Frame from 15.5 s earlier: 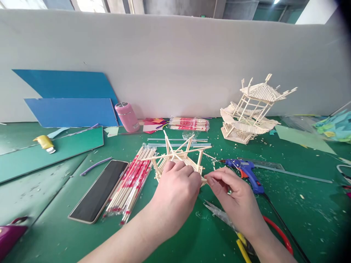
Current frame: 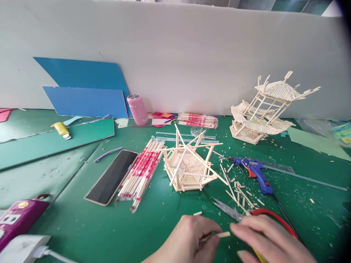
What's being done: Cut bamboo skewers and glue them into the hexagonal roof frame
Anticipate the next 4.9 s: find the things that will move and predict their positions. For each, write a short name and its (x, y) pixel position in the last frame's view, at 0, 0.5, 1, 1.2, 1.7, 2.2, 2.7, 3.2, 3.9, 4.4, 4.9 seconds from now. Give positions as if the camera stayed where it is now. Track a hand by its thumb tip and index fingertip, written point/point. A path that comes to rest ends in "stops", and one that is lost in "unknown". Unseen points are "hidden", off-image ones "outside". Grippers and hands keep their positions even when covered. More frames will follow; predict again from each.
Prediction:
short bamboo stick: (215, 236) (199, 210) (190, 176) (190, 175) (189, 173) (188, 173) (195, 172) hidden hidden hidden hidden
left hand: (215, 240)/(227, 248) (201, 204)/(199, 208) (177, 187)/(172, 186) (180, 181)/(176, 169) (184, 176)/(185, 171) (184, 174)/(185, 173) (181, 179)/(184, 162) (204, 177)/(204, 181) (198, 172)/(198, 182) (200, 170)/(203, 177) (198, 174)/(197, 186)

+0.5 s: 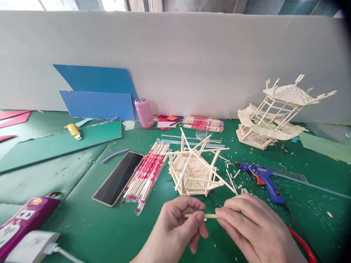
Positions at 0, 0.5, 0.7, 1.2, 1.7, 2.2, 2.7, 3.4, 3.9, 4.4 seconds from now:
short bamboo stick: (205, 216) (196, 180) (196, 179) (195, 177) (194, 177) (201, 177) hidden hidden hidden hidden
left hand: (208, 211)/(205, 214) (182, 191)/(177, 191) (185, 186)/(182, 173) (190, 181)/(190, 176) (190, 178)/(191, 177) (187, 184)/(191, 166) (210, 182)/(210, 186) (204, 177)/(204, 187) (206, 175)/(209, 182) (204, 179)/(202, 191)
right hand: (225, 218)/(217, 215) (218, 183)/(211, 183) (216, 181)/(209, 183) (213, 180)/(206, 180) (213, 181)/(206, 180) (212, 182)/(209, 169) (227, 186)/(226, 175) (272, 177)/(270, 172) (266, 185)/(268, 181) (264, 184)/(268, 182)

